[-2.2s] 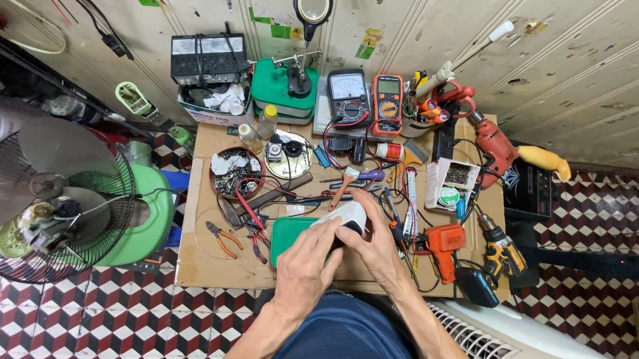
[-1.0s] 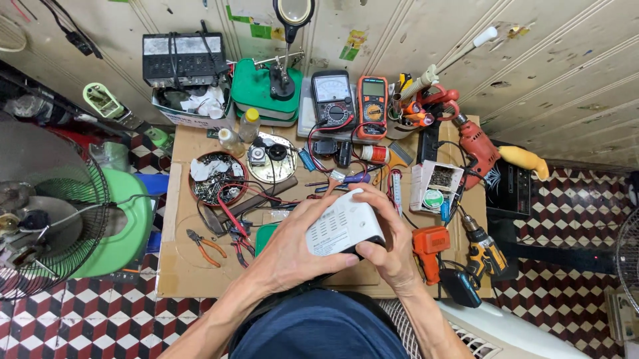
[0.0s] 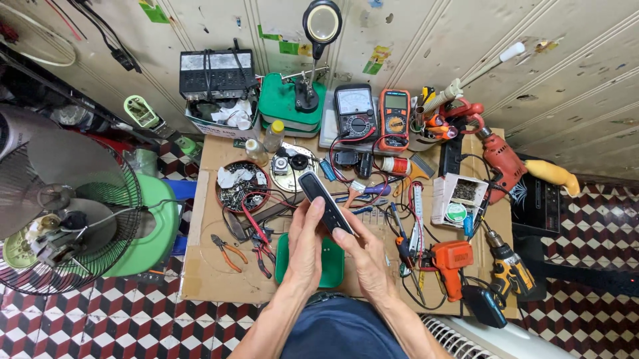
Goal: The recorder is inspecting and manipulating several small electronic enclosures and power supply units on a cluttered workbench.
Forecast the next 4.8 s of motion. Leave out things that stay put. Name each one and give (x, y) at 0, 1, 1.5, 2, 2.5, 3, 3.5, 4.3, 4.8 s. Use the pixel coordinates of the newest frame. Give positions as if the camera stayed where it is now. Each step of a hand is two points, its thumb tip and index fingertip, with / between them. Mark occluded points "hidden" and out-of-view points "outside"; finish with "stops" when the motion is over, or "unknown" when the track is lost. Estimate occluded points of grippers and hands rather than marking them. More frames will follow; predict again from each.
white set-top box with black front panel: (326, 206) (328, 227) (336, 220) (321, 236) (315, 235) (304, 230) (313, 239) (336, 246) (333, 243)
screwdriver with blue and orange handle: (404, 253) (404, 253) (404, 253) (404, 253) (404, 253) (404, 253) (425, 253) (433, 266) (427, 271)
left hand: (317, 206)/(319, 194) (328, 267)/(326, 191) (335, 254)/(329, 204) (323, 237)/(325, 205) (282, 215)/(324, 211) (274, 211)/(316, 207) (282, 220)/(323, 212) (303, 236)/(343, 220) (302, 230)/(339, 218)
right hand: (338, 234)/(334, 211) (344, 266)/(345, 214) (335, 248)/(358, 188) (322, 223)/(333, 190) (345, 197)/(342, 203) (397, 274)/(397, 272) (422, 253)/(424, 247) (448, 255)/(451, 235) (446, 260)/(451, 238)

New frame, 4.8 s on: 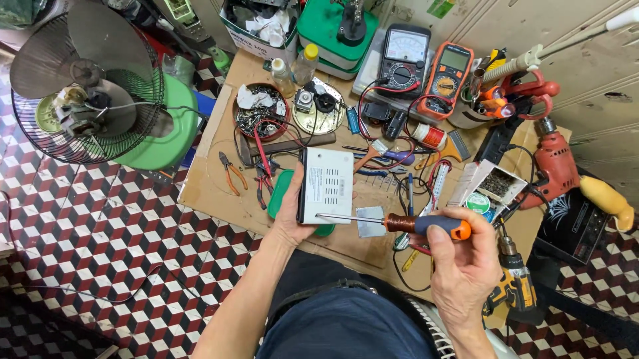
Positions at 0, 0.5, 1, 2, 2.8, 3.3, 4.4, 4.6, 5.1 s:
white set-top box with black front panel: (326, 186) (315, 188) (316, 194) (294, 213) (296, 208) (293, 208) (302, 212) (301, 208) (307, 214)
screwdriver with blue and orange handle: (401, 223) (379, 237) (358, 250) (355, 252) (349, 243) (321, 240) (376, 199) (384, 221) (392, 233)
left hand: (297, 163)/(341, 166) (298, 169)/(324, 174) (313, 181)/(326, 181) (287, 200)/(302, 201) (285, 192)/(305, 196) (274, 190)/(304, 191) (296, 207)/(303, 185) (307, 233)/(301, 167) (304, 240)/(314, 171)
right hand: (434, 231)/(449, 211) (402, 250)/(401, 233) (366, 264)/(371, 246) (375, 252)/(372, 256) (376, 242)/(381, 240) (344, 262)/(347, 231) (410, 199)/(409, 198) (422, 219)/(405, 229) (409, 243)/(406, 234)

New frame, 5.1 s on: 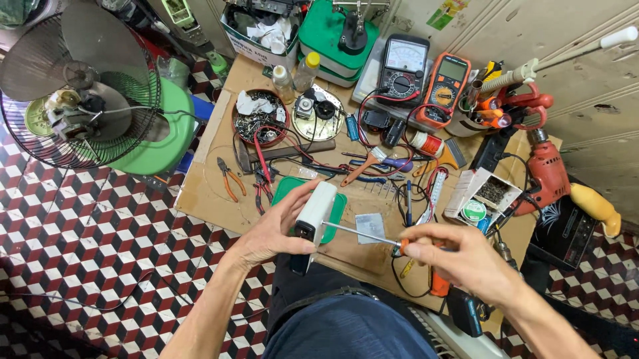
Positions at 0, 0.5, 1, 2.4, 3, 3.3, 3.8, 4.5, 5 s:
white set-top box with black front panel: (313, 224) (304, 227) (299, 227) (361, 221) (367, 225) (383, 229) (381, 233) stops
screwdriver with blue and orange handle: (401, 244) (381, 240) (376, 243) hidden hidden hidden hidden hidden hidden
left hand: (312, 252)/(317, 180) (307, 243)/(312, 189) (303, 246)/(306, 189) (371, 264)/(365, 182) (373, 273)/(366, 179) (358, 279)/(346, 184) (364, 275)/(354, 193) (367, 275)/(356, 198) (362, 278)/(347, 196)
right hand: (413, 251)/(408, 242) (384, 239)/(386, 261) (376, 252)/(376, 250) (366, 265)/(379, 179) (378, 258)/(394, 190) (419, 269)/(422, 191) (392, 278)/(419, 189) (392, 274)/(411, 200) (388, 274)/(402, 202)

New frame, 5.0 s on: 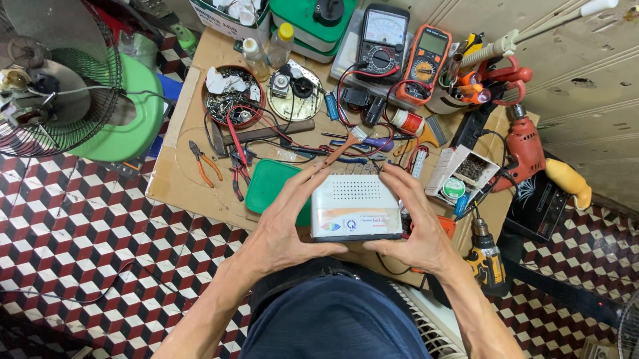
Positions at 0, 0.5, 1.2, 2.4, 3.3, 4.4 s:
white set-top box with black front panel: (356, 207) (353, 211) (341, 205) (336, 204) (339, 209) (333, 217)
left hand: (341, 253)/(325, 169) (332, 252)/(321, 172) (347, 223)/(305, 160) (300, 170)/(316, 175) (340, 214)/(318, 179) (318, 226)/(331, 194)
right hand: (368, 248)/(382, 175) (365, 253)/(381, 183) (374, 225)/(356, 191) (350, 194)/(359, 164) (368, 182)/(361, 170) (369, 226)/(352, 196)

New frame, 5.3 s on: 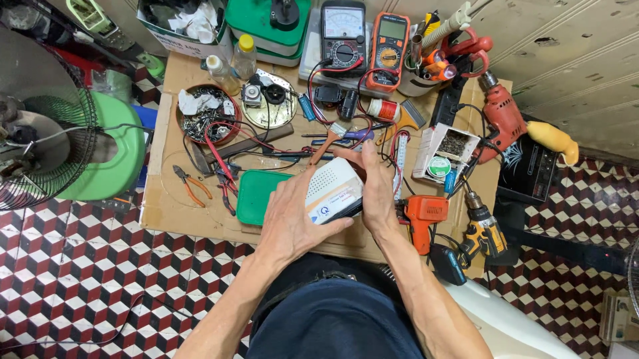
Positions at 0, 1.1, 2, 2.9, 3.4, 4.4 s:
white set-top box with black front panel: (333, 192) (340, 200) (334, 185) (318, 216) (288, 189) (335, 233)
left hand: (347, 227)/(311, 167) (342, 233)/(327, 170) (342, 213)/(308, 162) (316, 203)/(313, 173) (282, 198)/(280, 167) (324, 246)/(323, 229)
right hand: (372, 144)/(337, 153) (354, 231)/(353, 161) (337, 201)/(339, 181) (327, 210)/(320, 177) (296, 202)/(298, 171) (345, 248)/(347, 230)

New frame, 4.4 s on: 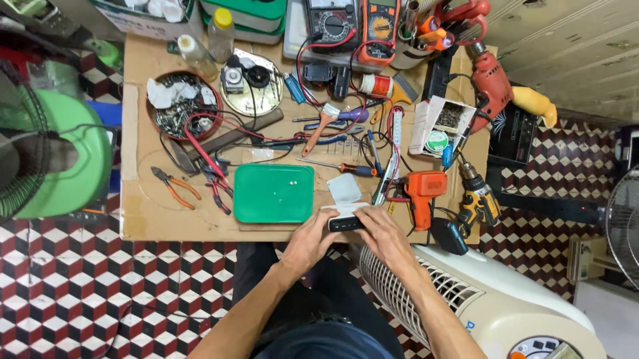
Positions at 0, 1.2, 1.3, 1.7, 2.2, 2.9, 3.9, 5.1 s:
white set-top box with black front panel: (346, 217) (342, 215) (356, 213) (353, 215) (388, 207) (387, 198) (366, 171) (369, 212)
left hand: (337, 232)/(335, 215) (337, 226)/(336, 208) (339, 226)/(338, 204) (345, 226)/(343, 205) (364, 203)/(357, 184) (357, 186)/(347, 160) (322, 152)/(375, 146) (363, 231)/(370, 200)
right hand: (359, 231)/(358, 212) (345, 177)/(367, 152) (386, 166)/(414, 141) (366, 173)/(382, 160) (407, 203)/(409, 167) (403, 197)/(418, 158) (399, 196)/(417, 157) (372, 224)/(369, 198)

